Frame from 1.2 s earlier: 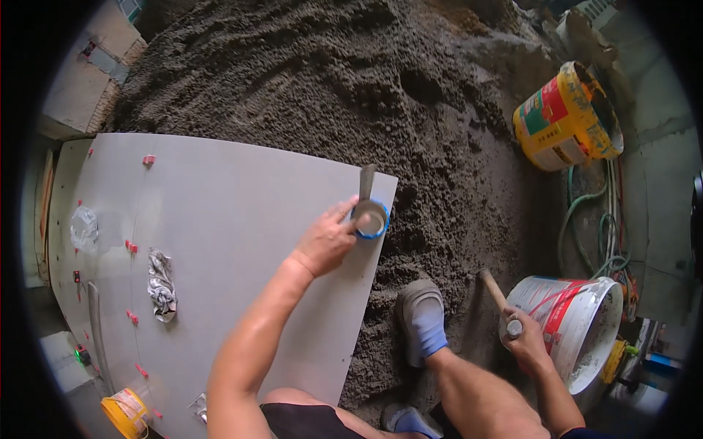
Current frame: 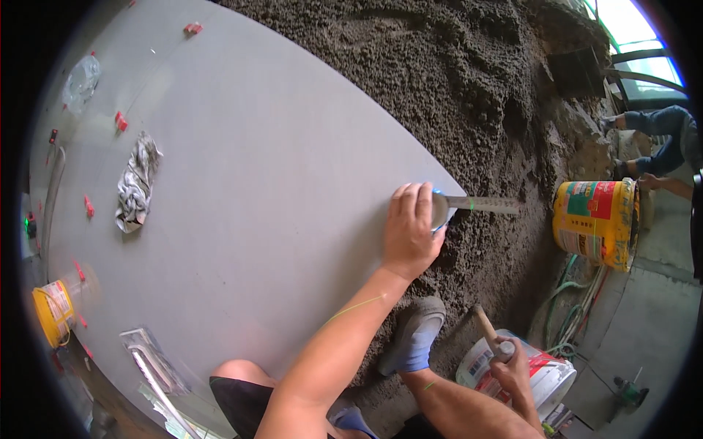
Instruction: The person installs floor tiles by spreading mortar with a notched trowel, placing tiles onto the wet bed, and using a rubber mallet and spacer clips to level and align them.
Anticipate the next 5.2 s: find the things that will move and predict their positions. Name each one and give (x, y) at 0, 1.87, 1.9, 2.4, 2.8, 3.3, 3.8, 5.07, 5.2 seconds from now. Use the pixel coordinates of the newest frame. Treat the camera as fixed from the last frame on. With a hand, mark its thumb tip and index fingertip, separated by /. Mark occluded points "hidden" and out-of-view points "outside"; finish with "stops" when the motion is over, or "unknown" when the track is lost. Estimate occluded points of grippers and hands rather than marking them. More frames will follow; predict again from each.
wooden-handled hammer: (493, 336) outside outside outside outside outside outside outside outside
blue tape roll with steel ruler: (438, 209) (141, 241) stops
left hand: (436, 227)/(422, 181) (239, 65)/(203, 66) (240, 63)/(204, 64) (219, 52)/(194, 55) (173, 48)/(149, 54) (164, 37)/(139, 54) (164, 41)/(143, 51) (173, 39)/(152, 50) (168, 43)/(146, 55)
right hand: (496, 361)/(500, 344) outside outside outside outside outside outside outside outside

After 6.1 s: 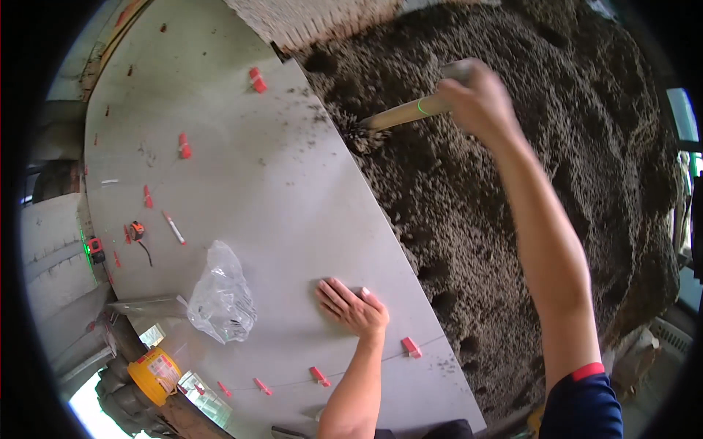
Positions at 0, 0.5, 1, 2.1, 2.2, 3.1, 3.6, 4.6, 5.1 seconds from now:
wooden-handled hammer: (423, 106) (546, 222) (500, 297) (495, 319) (533, 318) (538, 364) (539, 366) outside outside
left hand: (371, 286)/(338, 276) (360, 286)/(327, 277) (361, 277)/(327, 269) (350, 269)/(315, 262) (356, 266)/(320, 258) (441, 294)/(429, 271) (433, 322)/(446, 320) (402, 404)/(388, 401) (409, 400)/(393, 397)
right hand: (458, 89)/(461, 83) (555, 213)/(553, 200) (517, 273)/(522, 255) (519, 315)/(522, 308) (540, 321)/(542, 308) (538, 367)/(549, 360) (539, 369)/(553, 361) outside outside

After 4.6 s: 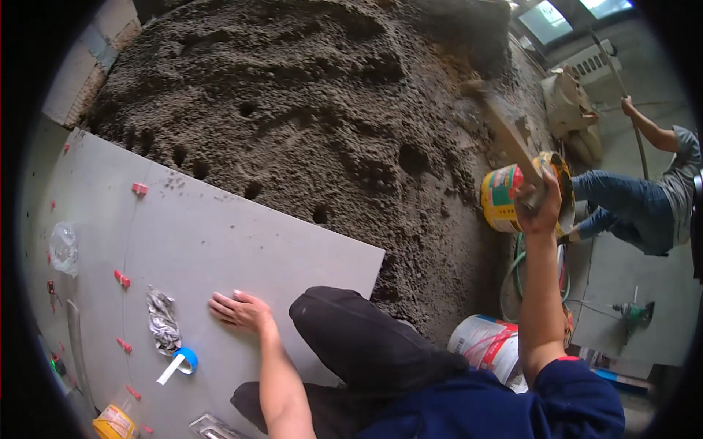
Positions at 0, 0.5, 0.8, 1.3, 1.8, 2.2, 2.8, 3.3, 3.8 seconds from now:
wooden-handled hammer: (510, 143) (490, 275) (463, 293) (468, 370) (539, 367) (473, 371) (419, 318) (389, 311) (394, 307)
left hand: (233, 293)/(212, 296) (234, 282)/(211, 286) (237, 275)/(212, 273) (235, 286)/(220, 275) (236, 291)/(223, 281) (298, 296)/(282, 278) (369, 373)/(377, 342) (314, 369)/(302, 346) (278, 343)/(255, 327)
right hand: (537, 171)/(526, 167) (502, 288)/(498, 291) (479, 306)/(478, 306) (496, 381)/(495, 375) (553, 378)/(551, 380) (497, 377)/(494, 377) (442, 323)/(440, 324) (415, 308)/(413, 309) (421, 307)/(420, 311)

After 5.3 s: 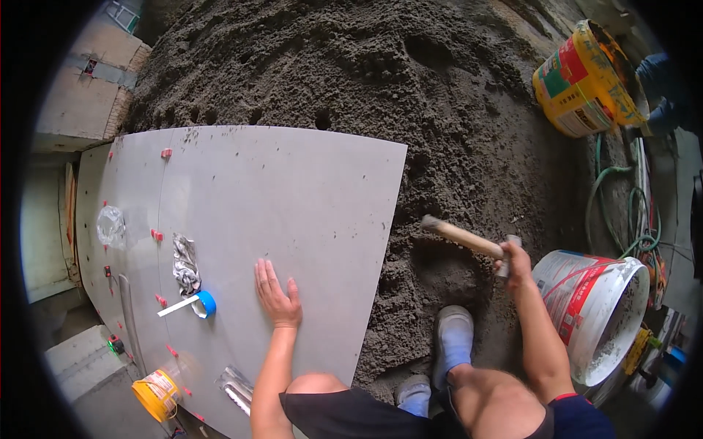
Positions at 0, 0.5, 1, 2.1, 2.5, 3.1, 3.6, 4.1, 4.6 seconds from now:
wooden-handled hammer: (478, 244) (451, 236) (449, 242) (261, 238) (237, 250) stops
right hand: (497, 242)/(495, 247) (494, 237)/(492, 241) (484, 237)/(482, 242) (299, 265)/(289, 265) (273, 258)/(257, 244) (251, 202)/(243, 173) (251, 198)/(242, 173) (252, 204)/(245, 181) (238, 205)/(233, 184)

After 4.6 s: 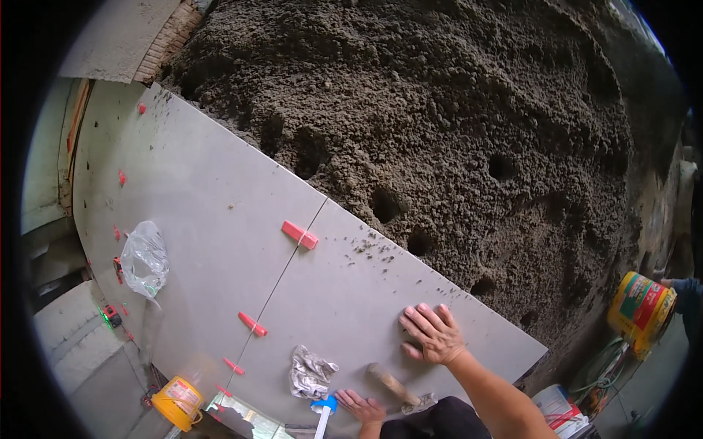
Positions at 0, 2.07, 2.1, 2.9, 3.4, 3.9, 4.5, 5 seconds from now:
right hand: (407, 343)/(404, 316) (425, 315)/(427, 290) (426, 313)/(427, 288) (428, 218)/(430, 200) (365, 395)/(346, 389) (311, 387)/(294, 378) (241, 390)/(224, 381) (218, 376)/(203, 363)

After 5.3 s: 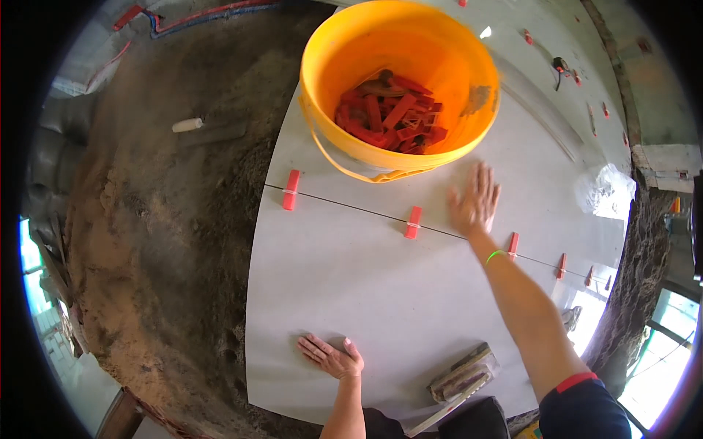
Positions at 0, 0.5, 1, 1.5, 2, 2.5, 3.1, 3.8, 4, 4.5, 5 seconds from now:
rubber tile beater with long white handle: (464, 376) (464, 376) (456, 372) (552, 242) (491, 158) (493, 166) (587, 193) (555, 200) stops
left hand: (347, 339)/(306, 336) (361, 240)/(337, 206) (360, 219)/(324, 195) (372, 207)/(325, 186) (374, 207)/(329, 185) (365, 208)/(320, 185) unknown
right hand: (448, 196)/(474, 171) (427, 287)/(445, 259) (416, 415)/(412, 416) (562, 334)/(552, 339) (534, 196)/(527, 228) (544, 203)/(538, 235) (593, 248)/(578, 268) (559, 273)/(571, 266) unknown

